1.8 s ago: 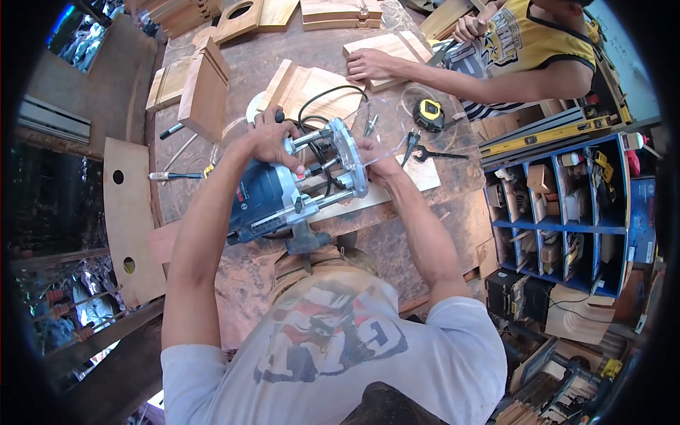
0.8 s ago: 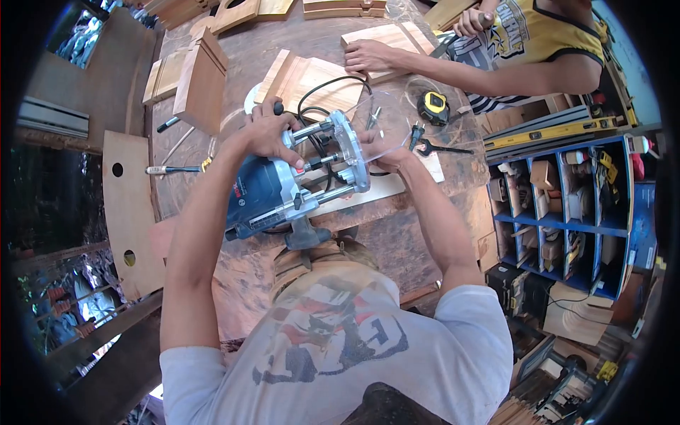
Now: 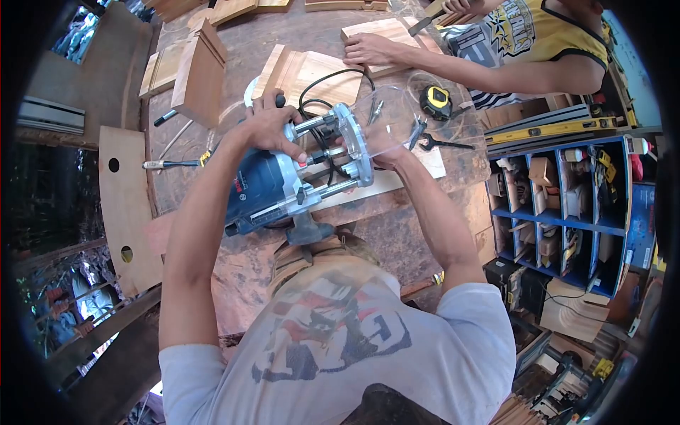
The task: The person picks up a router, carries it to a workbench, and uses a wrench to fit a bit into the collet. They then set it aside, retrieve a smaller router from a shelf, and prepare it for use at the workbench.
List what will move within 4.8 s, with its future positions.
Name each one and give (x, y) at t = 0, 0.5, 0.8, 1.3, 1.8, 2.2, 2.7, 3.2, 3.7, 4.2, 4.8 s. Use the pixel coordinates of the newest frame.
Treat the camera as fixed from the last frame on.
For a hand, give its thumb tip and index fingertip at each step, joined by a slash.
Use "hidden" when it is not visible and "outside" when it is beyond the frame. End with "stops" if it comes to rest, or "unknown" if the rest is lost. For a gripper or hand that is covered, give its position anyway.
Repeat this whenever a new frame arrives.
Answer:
black open-end wrench: (445, 143) (445, 143) (445, 143) (445, 143) (445, 143) (445, 143) (445, 143) (444, 159) (427, 191) (397, 139) (399, 133)
right hand: (346, 149)/(340, 146) (323, 211)/(332, 173) (284, 218)/(316, 155) (283, 219)/(309, 146) (291, 219)/(312, 144) (292, 222)/(314, 145) (414, 189)/(415, 172) (450, 148)/(456, 149) (434, 166)/(430, 154) (400, 136)/(393, 123) (398, 136)/(394, 124)

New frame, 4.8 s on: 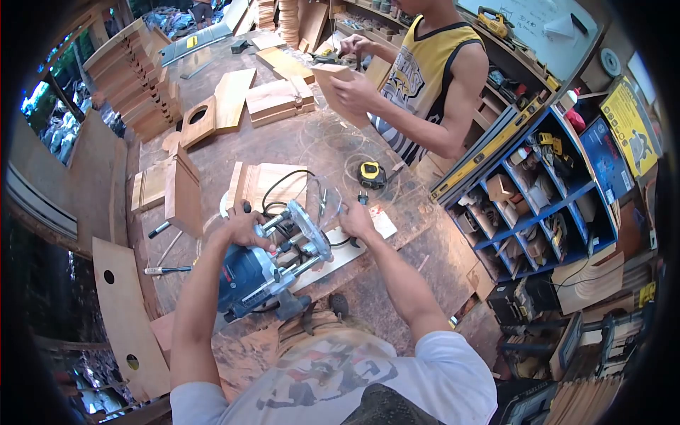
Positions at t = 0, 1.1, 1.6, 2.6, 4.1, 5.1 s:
black open-end wrench: (345, 210) (295, 247) (286, 242) (303, 264) (297, 262) (263, 209)
right hand: (345, 213)/(340, 204) (290, 250)/(288, 244) (276, 245)/(275, 241) (294, 265)/(290, 259) (289, 261)/(283, 258) (249, 193)/(249, 180)

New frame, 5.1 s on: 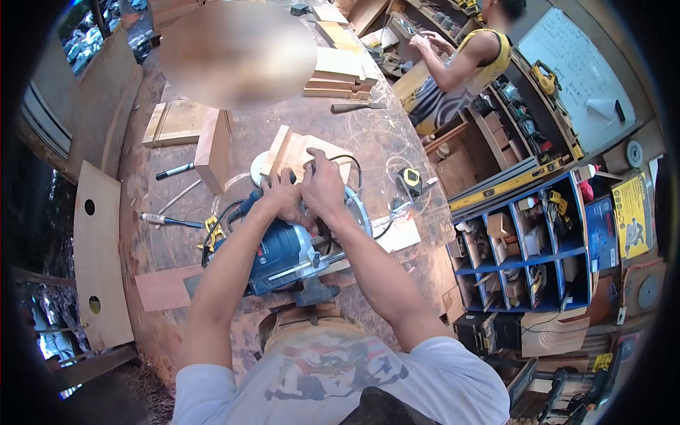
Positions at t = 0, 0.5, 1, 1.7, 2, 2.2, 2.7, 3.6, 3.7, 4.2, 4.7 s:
blue plunge router with cord: (295, 244) (294, 247) (299, 244) (279, 244) (292, 253) (293, 250) (296, 248) (294, 252) (297, 251) (293, 249) (292, 247)
black open-end wrench: (316, 186) (306, 179) (352, 236) (342, 210) (339, 199) (336, 193) (343, 234) (322, 193) (320, 190) (307, 180) (320, 166)
left hand: (311, 233)/(307, 191) (309, 233)/(303, 192) (310, 232)/(302, 197) (293, 226)/(293, 187) (304, 228)/(301, 191) (308, 231)/(301, 195) stops
right hand: (310, 166)/(312, 152) (297, 164)/(299, 159) (347, 229)/(344, 225) (323, 199)/(328, 196) (316, 185)/(322, 190) (324, 181)/(329, 189) (332, 228)/(334, 227) (317, 172)/(317, 167) (316, 170)/(316, 158) (298, 164)/(303, 164) (308, 149)/(321, 159)

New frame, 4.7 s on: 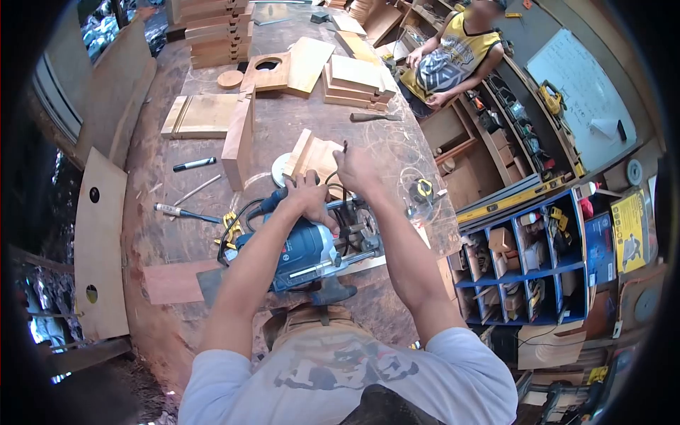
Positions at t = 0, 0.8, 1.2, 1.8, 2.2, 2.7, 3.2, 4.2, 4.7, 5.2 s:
black open-end wrench: (345, 170) (363, 217) (359, 206) (354, 192) (353, 178) (358, 180) (361, 176) (334, 174) (371, 204) (411, 238)
left hand: (332, 234)/(325, 199) (332, 234)/(324, 199) (331, 234)/(324, 198) (331, 232)/(324, 196) (330, 232)/(322, 191) (330, 162)/(329, 136) (348, 186)/(321, 154) (327, 182)/(320, 179) (323, 188)/(318, 182) (365, 133)/(364, 103)
right hand: (337, 153)/(346, 163) (360, 215)/(361, 216) (360, 182)/(354, 186) (345, 162)/(339, 166) (349, 168)/(345, 163) (356, 161)/(341, 168) (357, 160)/(345, 170) (335, 157)/(326, 171) (332, 152)/(325, 161) (360, 163)/(357, 150)

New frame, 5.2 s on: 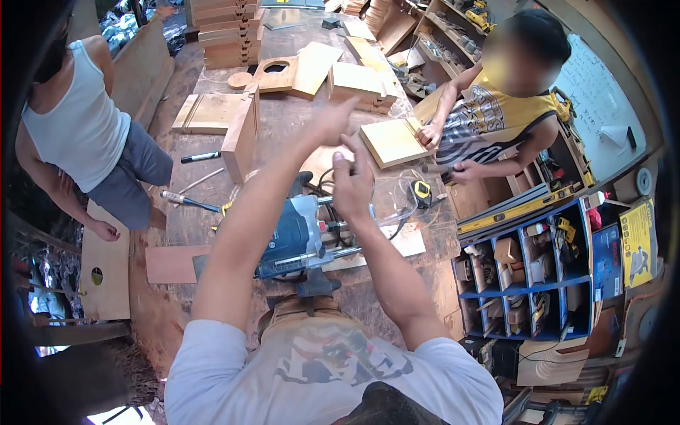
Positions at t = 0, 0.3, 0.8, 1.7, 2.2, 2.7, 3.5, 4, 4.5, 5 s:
black open-end wrench: (391, 234) (412, 255) (352, 275) (391, 279) (399, 279) (421, 236) (434, 227) stops
left hand: (354, 129)/(354, 101) (352, 176)/(352, 165) (334, 234)/(330, 220) (327, 233)/(325, 218) (335, 216)/(333, 207) (313, 313)/(310, 301) (395, 220)/(383, 196) (343, 252)/(313, 220) (298, 290)/(303, 284) (304, 276)/(312, 272)
right hand: (340, 155)/(339, 143) (404, 226)/(396, 219) (355, 272)/(354, 262) (388, 278)/(388, 275) (396, 276)/(396, 272) (394, 229)/(402, 228) (414, 222)/(416, 220) (413, 223)/(414, 219) (378, 189)/(374, 182) (285, 198)/(289, 188)

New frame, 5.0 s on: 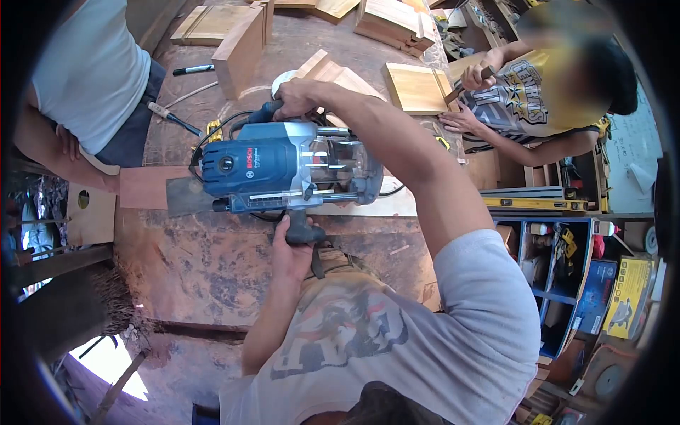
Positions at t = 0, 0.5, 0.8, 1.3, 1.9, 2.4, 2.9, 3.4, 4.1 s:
blue plunge router with cord: (287, 167) (333, 161) (445, 232) (440, 252) (438, 231) (416, 190) (398, 161) (406, 157) (399, 166)
left hand: (285, 218)/(295, 213) (292, 201)/(286, 185) (409, 212)/(398, 207) (412, 218)/(400, 211) (356, 176)/(363, 168) (312, 126)/(318, 118) (286, 201)/(282, 174) (363, 201)/(339, 151) (324, 190)/(311, 154)
right hand: (279, 121)/(287, 111) (427, 124)/(428, 97) (483, 202)/(487, 184) (481, 229)/(478, 217) (473, 206)/(483, 192) (462, 176)/(467, 163) (451, 159)/(457, 148) (449, 164)/(452, 158) (451, 229)/(463, 228)

